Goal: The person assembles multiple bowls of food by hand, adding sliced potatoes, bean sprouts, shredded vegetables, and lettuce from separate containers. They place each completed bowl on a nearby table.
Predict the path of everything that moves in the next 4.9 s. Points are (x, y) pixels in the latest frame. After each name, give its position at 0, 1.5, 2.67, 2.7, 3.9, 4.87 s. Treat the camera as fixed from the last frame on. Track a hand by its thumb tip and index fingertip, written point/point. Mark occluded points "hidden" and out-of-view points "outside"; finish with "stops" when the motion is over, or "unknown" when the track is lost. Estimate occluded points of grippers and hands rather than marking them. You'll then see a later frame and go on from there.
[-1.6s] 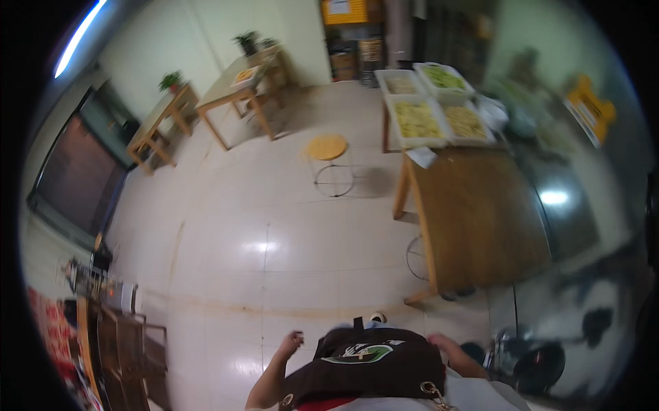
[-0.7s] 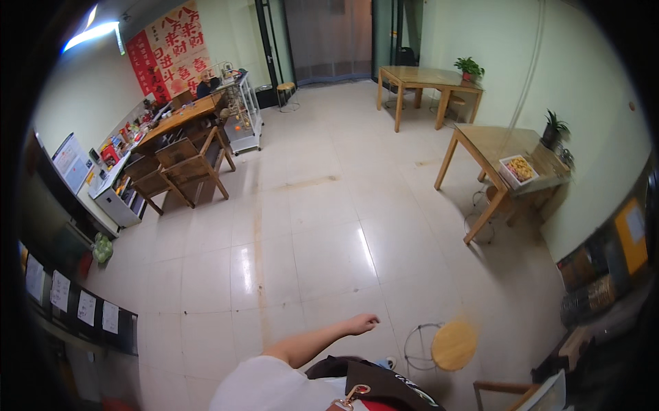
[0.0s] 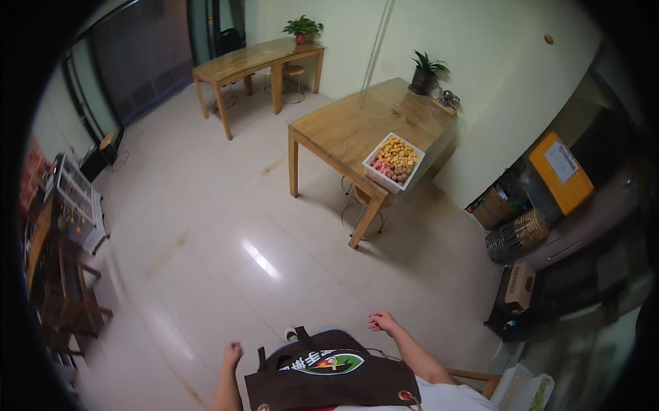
white tray of sausages, meatballs and fried tofu: (393, 161) (413, 208) outside outside outside outside
left hand: (239, 346)/(240, 344) (441, 176)/(437, 175) outside outside outside unknown
right hand: (372, 318)/(369, 318) (406, 208)/(404, 210) outside outside outside unknown

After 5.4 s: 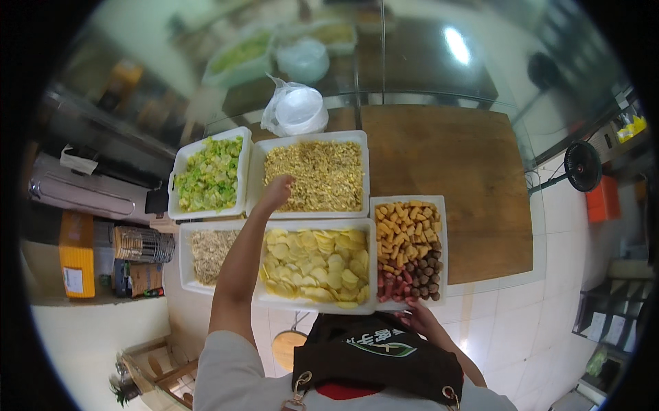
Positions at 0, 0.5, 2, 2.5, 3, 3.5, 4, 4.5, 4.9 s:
white tray of sausages, meatballs and fried tofu: (409, 252) (433, 214) stops
stack of white plastic bowls: (301, 109) (301, 109) (301, 109) (301, 109) (286, 109) (279, 112) (287, 110) (300, 113) (305, 118)
clear plastic bag: (276, 109) (297, 102) (275, 107) (288, 107) (271, 102) (262, 112) (269, 112) (281, 116) (281, 116)
left hand: (290, 179)/(293, 174) (280, 100)/(282, 97) (276, 84)/(280, 78) (287, 90)/(287, 91) (263, 103)/(264, 96) (254, 127)/(254, 124) (269, 130)/(272, 127) (288, 135)/(291, 131) (276, 108)/(278, 100)
right hand: (410, 302)/(405, 301) (409, 361)/(408, 359) (278, 106)/(278, 105) (298, 101)/(300, 103) (301, 108)/(304, 107) (291, 107)/(294, 101) (297, 106)/(298, 99) (308, 111)/(311, 107) (314, 115)/(316, 111)

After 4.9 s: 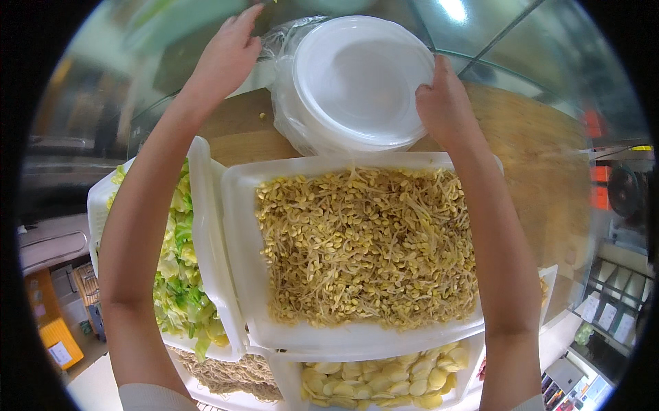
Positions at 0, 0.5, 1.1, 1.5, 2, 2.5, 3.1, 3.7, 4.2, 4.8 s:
stack of white plastic bowls: (362, 84) (356, 84) (346, 83) (348, 82) (357, 74) (373, 67) (422, 49) stops
left hand: (259, 40)/(268, 10) (263, 42)/(277, 5) (226, 56)/(239, 43) (256, 0)/outside (251, 85)/(252, 78) (292, 61)/(294, 61) unknown
right hand: (425, 86)/(429, 73) (421, 77)/(424, 62) (415, 71)/(417, 54) (419, 70)/(420, 52) (442, 62)/(442, 44) (497, 51)/(500, 31) (631, 290)/(638, 284) (589, 369)/(594, 362) outside outside

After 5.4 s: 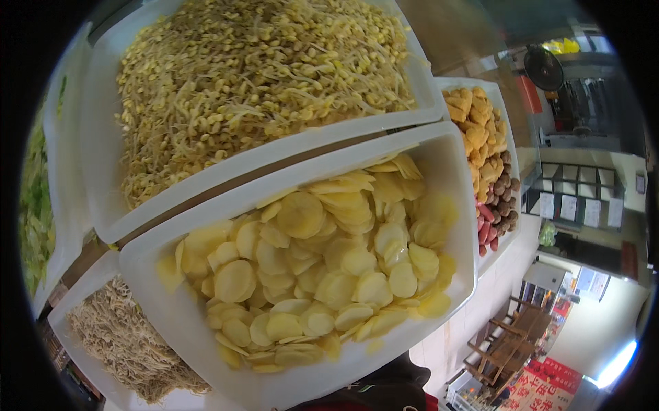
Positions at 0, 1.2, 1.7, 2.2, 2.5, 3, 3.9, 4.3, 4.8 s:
single white plastic bowl: hidden hidden hidden hidden hidden hidden (473, 386) (499, 388) (498, 386)
handful of potato slices: hidden hidden hidden hidden hidden hidden hidden (424, 405) outside
left hand: (310, 302)/(307, 298) outside unknown
right hand: (417, 314)/(412, 317) (393, 357)/(391, 359) (431, 346)/(427, 341) (426, 318)/(419, 310) (446, 344)/(439, 336) (457, 338)/(458, 330) (483, 401)/(480, 379) (512, 402)/(516, 374) (518, 386)/(533, 355)

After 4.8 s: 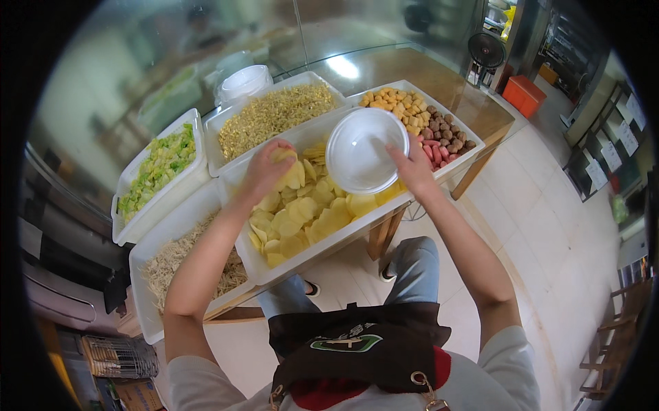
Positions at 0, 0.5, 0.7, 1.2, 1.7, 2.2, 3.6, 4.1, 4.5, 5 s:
single white plastic bowl: (368, 151) (352, 157) (371, 149) (371, 150) (373, 153) (370, 162) (361, 153) (317, 176) (310, 199) (306, 199)
handful of potato slices: (287, 166) (359, 166) (375, 159) (375, 159) hidden hidden hidden hidden hidden hidden
handful of potato slices: hidden hidden hidden (317, 160) (373, 152) (370, 164) (363, 159) hidden hidden hidden
handful of bean sprouts: hidden hidden hidden hidden hidden hidden (245, 100) (319, 178) (311, 203) (307, 204)
left hand: (298, 162)/(297, 152) (305, 186)/(306, 167) (310, 222)/(312, 202) (323, 143)/(324, 135) (368, 119)/(373, 109) (363, 134)/(372, 123) (245, 98)/(247, 93) (304, 153)/(312, 143) (195, 237)/(194, 222) (195, 255)/(199, 241)
right hand: (389, 146)/(395, 134) (385, 143)/(382, 134) (403, 137)/(399, 130) (401, 139)/(396, 133) (407, 137)/(399, 131) (405, 140)/(402, 135) (396, 134)/(390, 133) (352, 146)/(345, 148) (347, 172)/(342, 169) (342, 173)/(339, 171)

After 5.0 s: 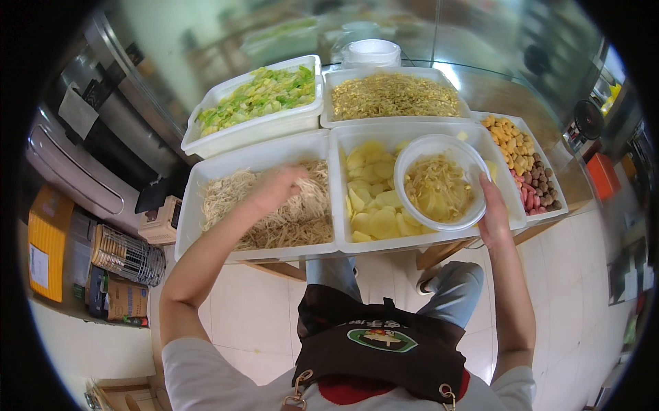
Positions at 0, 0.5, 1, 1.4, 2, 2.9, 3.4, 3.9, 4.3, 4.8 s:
single white plastic bowl: (442, 183) (408, 180) (390, 201) (401, 191) (410, 194) (421, 189) (406, 180) (396, 180) (391, 181) (405, 160)
handful of bean sprouts: (439, 187) (406, 184) (373, 211) (382, 210) (397, 208) (405, 194) hidden hidden hidden hidden
handful of pale shredded mushrooms: (303, 190) (245, 122) (404, 194) (429, 198) (436, 188) (453, 164) (418, 167) (402, 179) (397, 182) (408, 158)
left hand: (296, 188)/(306, 176) (240, 115)/(255, 105) (381, 177)/(408, 166) (412, 202)/(423, 192) (423, 176)/(436, 171) (450, 126)/(448, 128) (431, 143)/(430, 138) (375, 91)/(387, 88) (275, 132)/(287, 120) (289, 97)/(283, 85)
right hand: (486, 175)/(474, 171) (457, 164)/(444, 160) (438, 174)/(420, 168) (449, 170)/(431, 164) (459, 173)/(440, 169) (467, 170)/(448, 159) (433, 162)/(435, 149) (415, 176)/(413, 162) (423, 179)/(418, 176) (434, 162)/(428, 152)

